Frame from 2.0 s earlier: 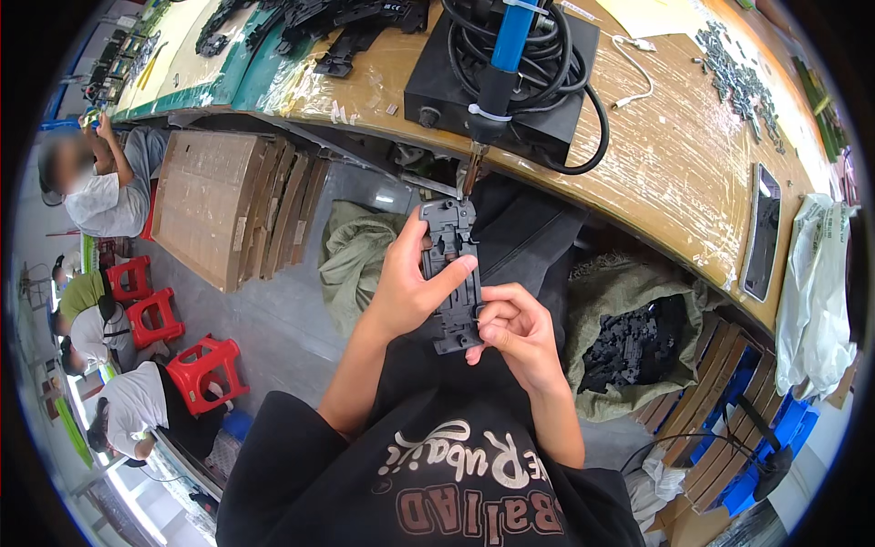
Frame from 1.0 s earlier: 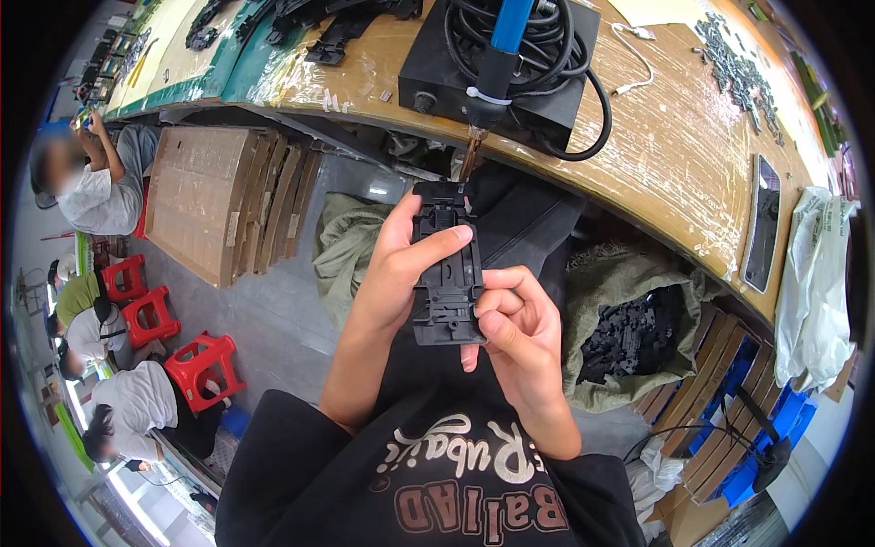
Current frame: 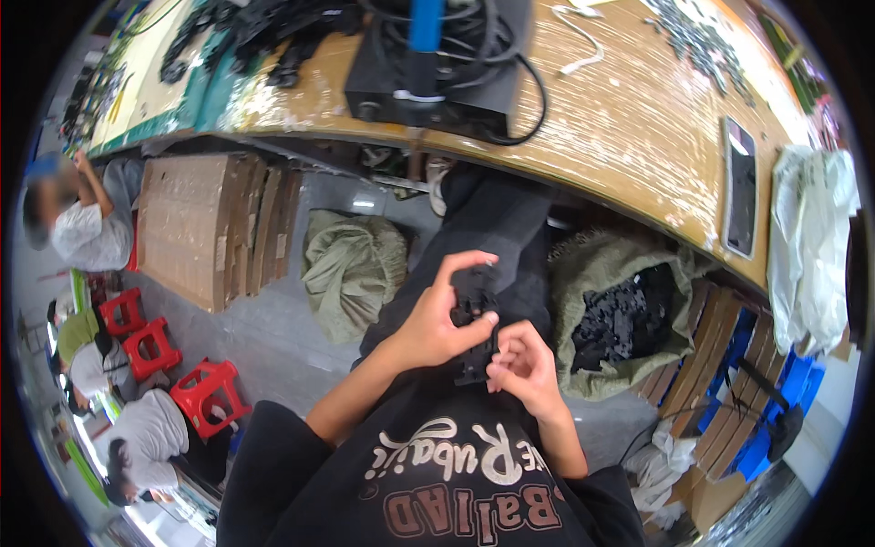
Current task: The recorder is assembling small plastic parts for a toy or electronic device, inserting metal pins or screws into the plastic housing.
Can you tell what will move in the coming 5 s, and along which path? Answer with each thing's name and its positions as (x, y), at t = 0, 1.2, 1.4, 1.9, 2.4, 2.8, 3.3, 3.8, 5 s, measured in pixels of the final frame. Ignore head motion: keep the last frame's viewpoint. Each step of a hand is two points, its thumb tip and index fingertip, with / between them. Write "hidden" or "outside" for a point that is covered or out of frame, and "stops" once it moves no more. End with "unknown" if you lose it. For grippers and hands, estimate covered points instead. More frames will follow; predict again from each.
black plastic toy car chassis: hidden hidden hidden hidden hidden hidden outside outside (464, 248)
small silver metal pin: hidden hidden hidden hidden hidden hidden hidden (685, 63) (564, 282)
left hand: (490, 321)/(486, 258) (563, 297)/(573, 259) (559, 280)/(569, 247) (512, 329)/(526, 300) (279, 119)/(257, 94) (254, 39)/(231, 28) outside outside (388, 298)/(404, 299)
right hand: (488, 367)/(500, 342) (618, 313)/(639, 303) (630, 310)/(649, 299) (695, 315)/(717, 310) (706, 79)/(709, 71) (696, 73)/(700, 75) (695, 79)/(692, 64) (693, 69)/(693, 63) (565, 295)/(573, 277)

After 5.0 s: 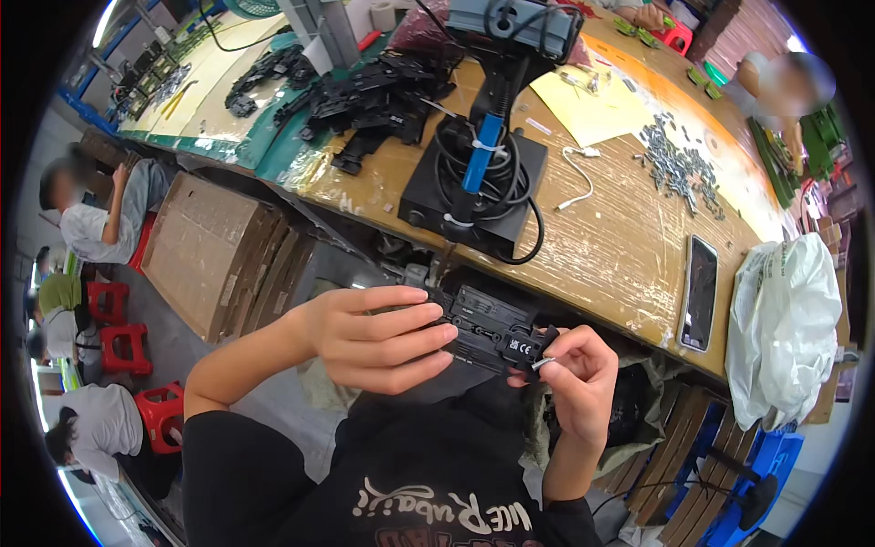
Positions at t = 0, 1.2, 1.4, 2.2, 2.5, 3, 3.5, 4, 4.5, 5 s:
black plastic toy car chassis: (479, 330) (467, 390) (469, 389) (458, 395) (459, 395) (450, 396) (446, 386) (457, 393) (422, 398) (446, 367)
small silver metal pin: (543, 362) (511, 377) (513, 376) (495, 381) (493, 382) (481, 381) (477, 368) (487, 373) hidden hidden
left hand: (421, 355)/(437, 354) (460, 416)/(450, 393) (458, 415)/(446, 394) (446, 416)/(431, 398) (446, 418)/(433, 400) (436, 417)/(424, 398) (440, 404)/(431, 386) (452, 408)/(443, 392) (425, 377)/(441, 391) (455, 355)/(468, 342)
right hand: (542, 371)/(549, 359) (511, 385)/(524, 371) (508, 385)/(524, 373) (494, 387)/(506, 382) (495, 389)/(505, 382) (488, 390)/(496, 384) (480, 378)/(487, 375) (492, 379)/(493, 372) (477, 397)/(475, 391) (480, 353)/(481, 334)

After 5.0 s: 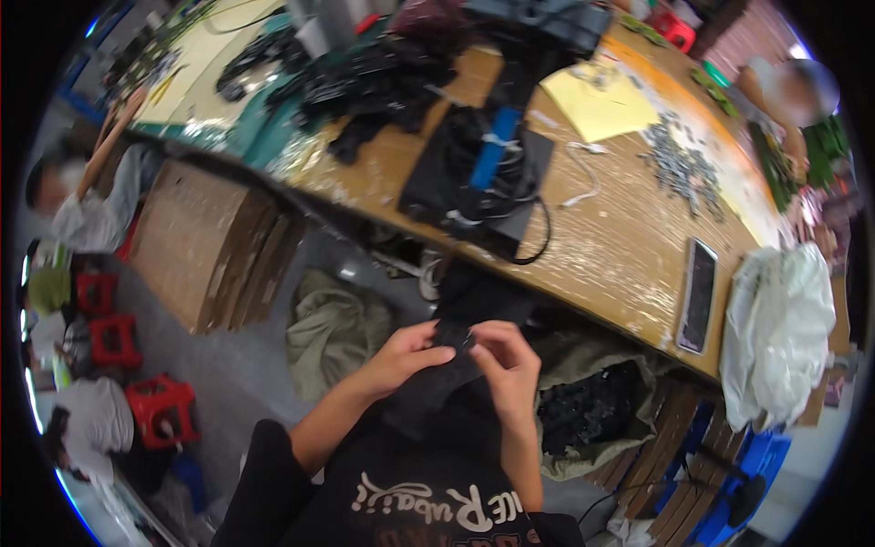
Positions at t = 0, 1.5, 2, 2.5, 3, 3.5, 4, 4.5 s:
black plastic toy car chassis: (440, 366) (424, 342) (424, 340) (424, 339) (426, 337) (426, 336) (425, 337) (425, 344)
left hand: (450, 354)/(462, 340) (429, 307)/(428, 293) (428, 307)/(427, 294) (428, 303)/(428, 291) (431, 301)/(427, 290) (431, 299)/(427, 288) (430, 299)/(426, 290) (428, 309)/(430, 297)
right hand: (475, 351)/(477, 332) (439, 386)/(440, 348) (439, 384)/(439, 347) (440, 382)/(440, 344) (442, 378)/(443, 342) (444, 376)/(443, 341) (442, 376)/(442, 340) (440, 385)/(442, 348)

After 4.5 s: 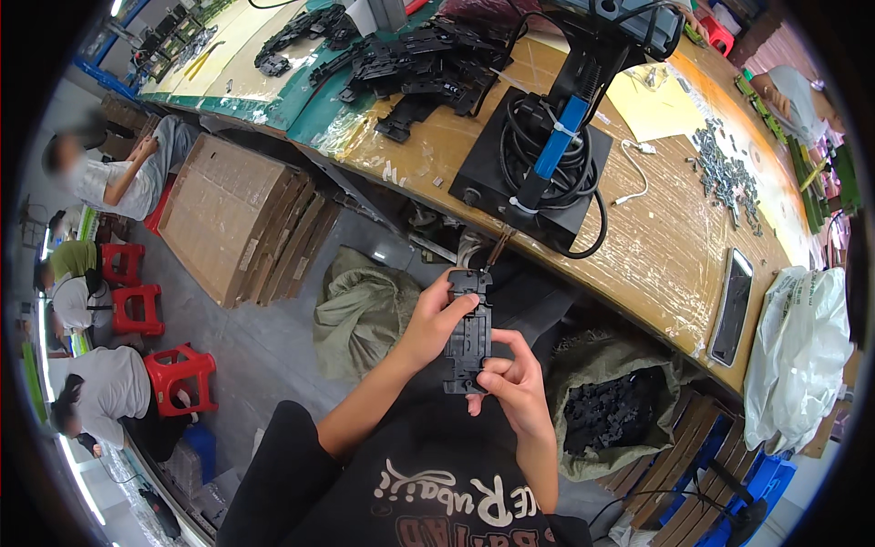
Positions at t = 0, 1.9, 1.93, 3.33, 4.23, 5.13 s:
black plastic toy car chassis: hidden (403, 38) (403, 38) (417, 330) (473, 334) (466, 320)
small silver metal pin: hidden hidden hidden hidden (575, 351) (552, 316)
left hand: (475, 297)/(477, 285) (384, 20)/(381, 31) (382, 16)/(382, 26) (392, 325)/(382, 300) (433, 312)/(422, 294) (417, 295)/(406, 270)
right hand: (480, 375)/(485, 338) (700, 361)/(707, 347) (709, 346)/(716, 332) (723, 243)/(718, 240) (573, 362)/(597, 356) (548, 319)/(595, 306)

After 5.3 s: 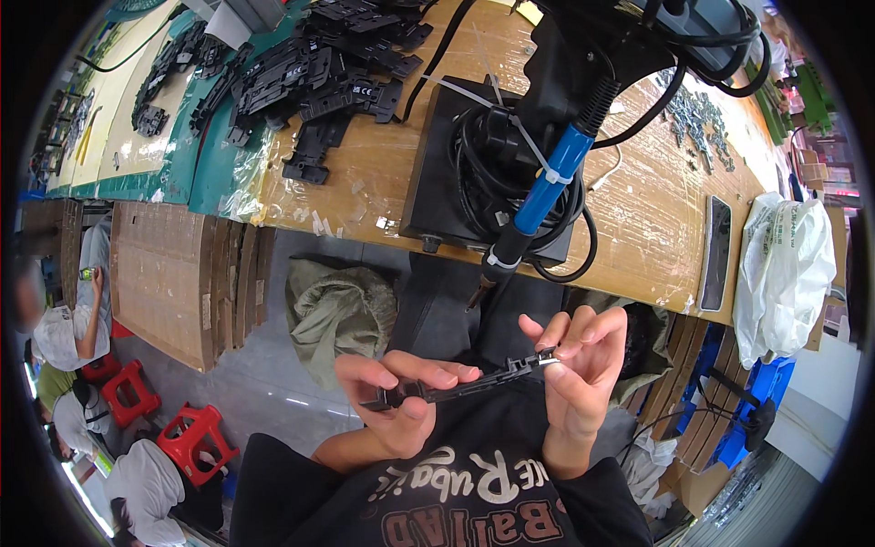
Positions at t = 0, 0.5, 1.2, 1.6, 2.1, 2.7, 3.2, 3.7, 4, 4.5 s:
black plastic toy car chassis: (462, 384) (483, 397) (496, 405) (491, 404) (474, 359) (465, 383) (477, 360) (476, 364) (473, 364) (472, 354)
small silver metal pin: (548, 361) (552, 374) (557, 379) (555, 378) (545, 355) (479, 328) (472, 297) (471, 300) (470, 300) (468, 288)
left hand: (411, 407)/(382, 369) (444, 426)/(414, 400) (471, 432)/(445, 406) (470, 429)/(444, 403) (462, 397)/(457, 349) (475, 373)/(486, 348) (473, 341)/(465, 325) (477, 349)/(463, 325) (479, 355)/(462, 323) (475, 341)/(461, 316)
right hand: (547, 365)/(590, 338) (553, 377)/(585, 361) (558, 383)/(584, 355) (552, 381)/(552, 370) (541, 363)/(545, 351) (497, 350)/(500, 324) (492, 390)/(490, 357) (490, 406)/(488, 358) (489, 405)/(487, 359) (488, 394)/(486, 350)

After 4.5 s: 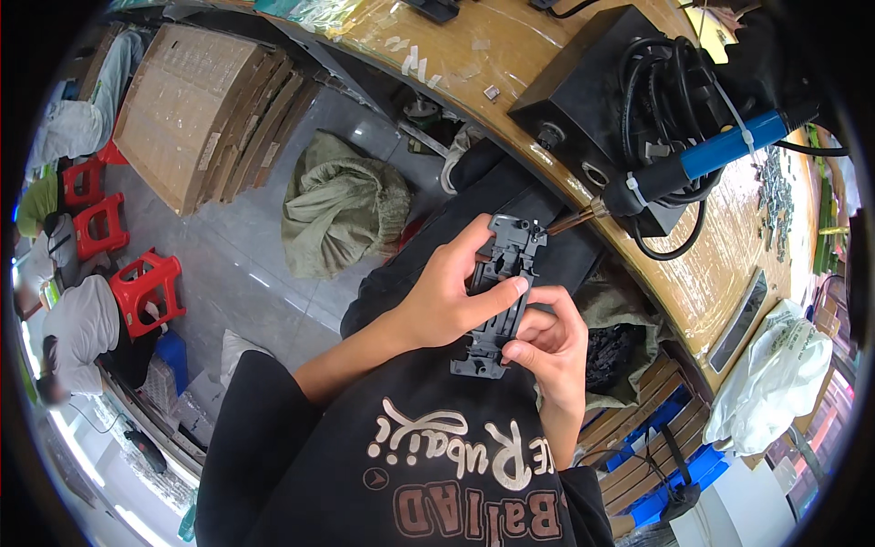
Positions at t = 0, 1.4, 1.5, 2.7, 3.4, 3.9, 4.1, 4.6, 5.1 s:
black plastic toy car chassis: (498, 297) (498, 290) (497, 291) (512, 281) (510, 287) (501, 279) (500, 294) (541, 294) hidden
left hand: (520, 284)/(515, 250) (523, 272)/(510, 226) (522, 273)/(510, 231) (534, 260)/(512, 195) (533, 266)/(526, 221) (522, 260)/(514, 223) (521, 272)/(518, 247) (496, 265)/(490, 222) outside
right hand: (503, 349)/(519, 299) (517, 334)/(527, 288) (515, 333)/(524, 288) (524, 321)/(535, 284) (522, 326)/(534, 287) (520, 313)/(524, 280) (514, 325)/(521, 291) (544, 321)/(558, 302) (574, 393)/(588, 384)

